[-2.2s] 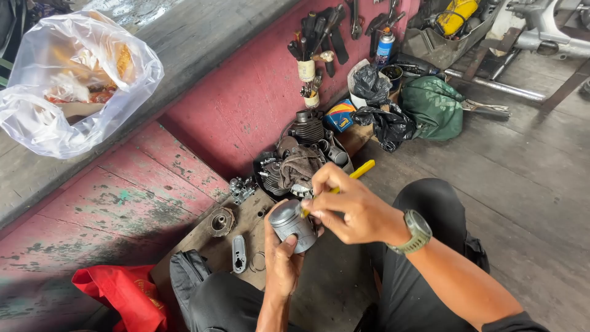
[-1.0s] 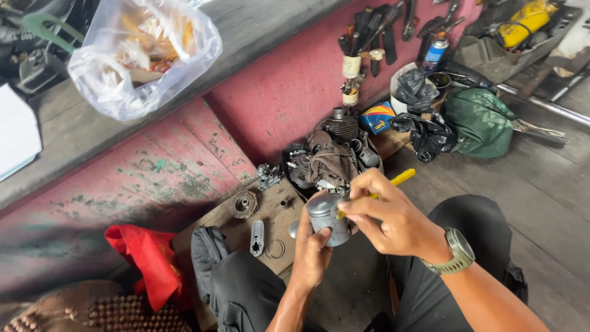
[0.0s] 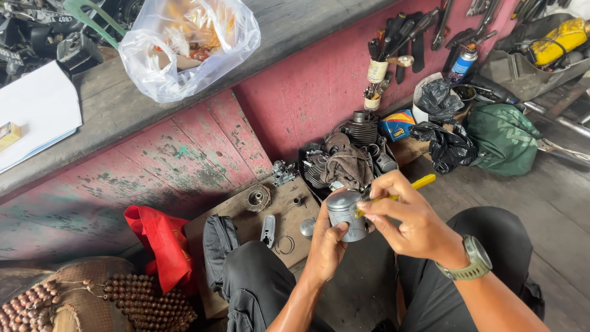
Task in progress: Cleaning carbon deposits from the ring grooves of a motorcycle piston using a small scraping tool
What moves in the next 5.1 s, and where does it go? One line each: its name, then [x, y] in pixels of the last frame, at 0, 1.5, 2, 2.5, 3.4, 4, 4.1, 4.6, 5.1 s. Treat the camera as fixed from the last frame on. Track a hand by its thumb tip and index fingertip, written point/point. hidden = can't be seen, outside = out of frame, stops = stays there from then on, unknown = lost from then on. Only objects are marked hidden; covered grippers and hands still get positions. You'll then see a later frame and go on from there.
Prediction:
yellow-handled scraping tool: [395, 196] [401, 195] [404, 196] [407, 192] [403, 192] [405, 192] [396, 199] [402, 191] [397, 193]
left hand: [344, 223]/[349, 190] [336, 213]/[352, 195] [338, 213]/[350, 191] [337, 216]/[349, 198] [333, 214]/[347, 194] stops
right hand: [371, 214]/[362, 210] [371, 211]/[367, 209] [374, 215]/[367, 214] [380, 208]/[373, 206] [377, 207]/[372, 205] [379, 208]/[370, 202] [373, 218]/[363, 213] [381, 209]/[371, 203] [378, 211]/[368, 206]

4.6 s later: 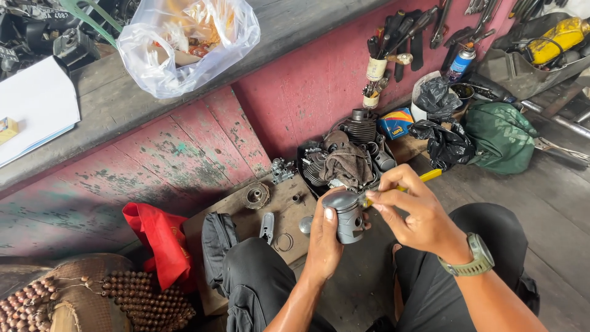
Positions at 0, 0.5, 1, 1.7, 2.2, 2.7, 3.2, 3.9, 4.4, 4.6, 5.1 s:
yellow-handled scraping tool: [402, 187] [397, 189] [395, 191] [401, 186] [396, 193] [396, 194] [403, 189] [394, 188] [391, 189] stops
left hand: [331, 209]/[347, 190] [329, 208]/[346, 190] [330, 204]/[348, 182] [320, 208]/[345, 187] [321, 209]/[342, 187] [317, 207]/[334, 184] [317, 206]/[341, 185] [309, 208]/[348, 189] [311, 205]/[349, 191] [313, 203]/[349, 186] [338, 225]/[346, 185]
right hand: [381, 204]/[371, 198] [377, 207]/[368, 201] [371, 207]/[365, 210] [379, 200]/[372, 203] [373, 209]/[366, 213] [371, 207]/[365, 211] [379, 202]/[371, 206] [389, 193]/[384, 185] [377, 195]/[374, 191] [367, 200]/[363, 199] [374, 196]/[368, 198]

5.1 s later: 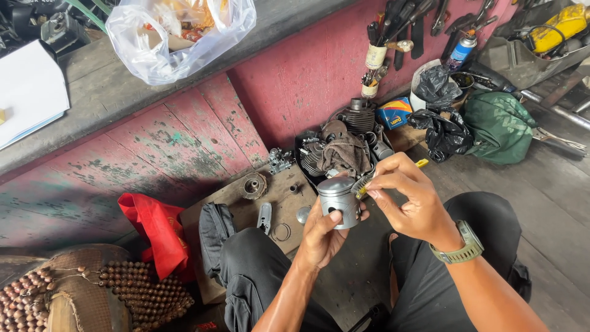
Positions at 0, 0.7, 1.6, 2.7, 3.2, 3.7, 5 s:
left hand: [336, 215]/[344, 175] [338, 213]/[341, 171] [325, 201]/[345, 174] [330, 203]/[343, 174] [332, 201]/[347, 178] [328, 198]/[346, 173] [327, 198]/[347, 175]
right hand: [372, 185]/[367, 188] [370, 194]/[364, 193] [370, 198]/[364, 196] [376, 194]/[370, 191] [372, 203]/[365, 201] [380, 192]/[374, 189] [378, 200]/[370, 196]

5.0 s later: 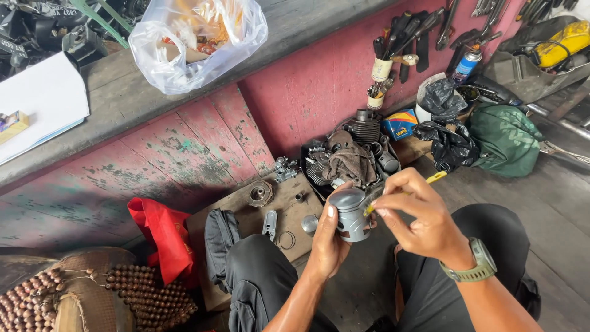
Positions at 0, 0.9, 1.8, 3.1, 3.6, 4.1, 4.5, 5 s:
yellow-handled scraping tool: [402, 194] [403, 196] [414, 193] [401, 201] [412, 192] [405, 198] [414, 192] [403, 200]
right hand: [383, 209]/[375, 204] [380, 213]/[371, 210] [392, 206]/[382, 205] [381, 221]/[372, 216] [389, 206]/[381, 203] [384, 214]/[376, 212] [392, 207]/[384, 205] [381, 217]/[377, 215]

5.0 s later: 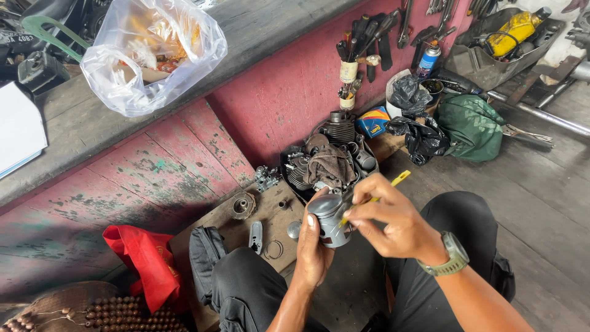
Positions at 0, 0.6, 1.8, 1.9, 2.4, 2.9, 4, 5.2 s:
yellow-handled scraping tool: [373, 199] [373, 200] [378, 198] [388, 189] [377, 200] [377, 198] [383, 193] [379, 194]
right hand: [355, 219]/[351, 217] [356, 221]/[349, 219] [361, 217]/[354, 215] [367, 206]/[361, 206] [358, 220]/[353, 219] [357, 217]/[353, 217] [363, 211]/[357, 208] [359, 212]/[354, 209]

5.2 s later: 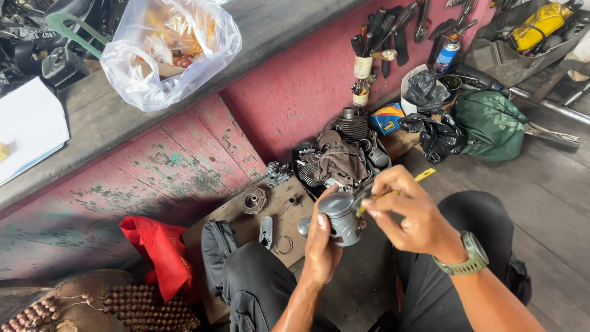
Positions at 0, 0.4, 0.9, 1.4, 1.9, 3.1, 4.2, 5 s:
right hand: [373, 210]/[368, 208] [370, 213]/[364, 209] [370, 211]/[364, 207] [363, 221]/[354, 218] [369, 213]/[363, 209] [369, 213]/[364, 210] [373, 206]/[369, 203] [374, 201]/[369, 203]

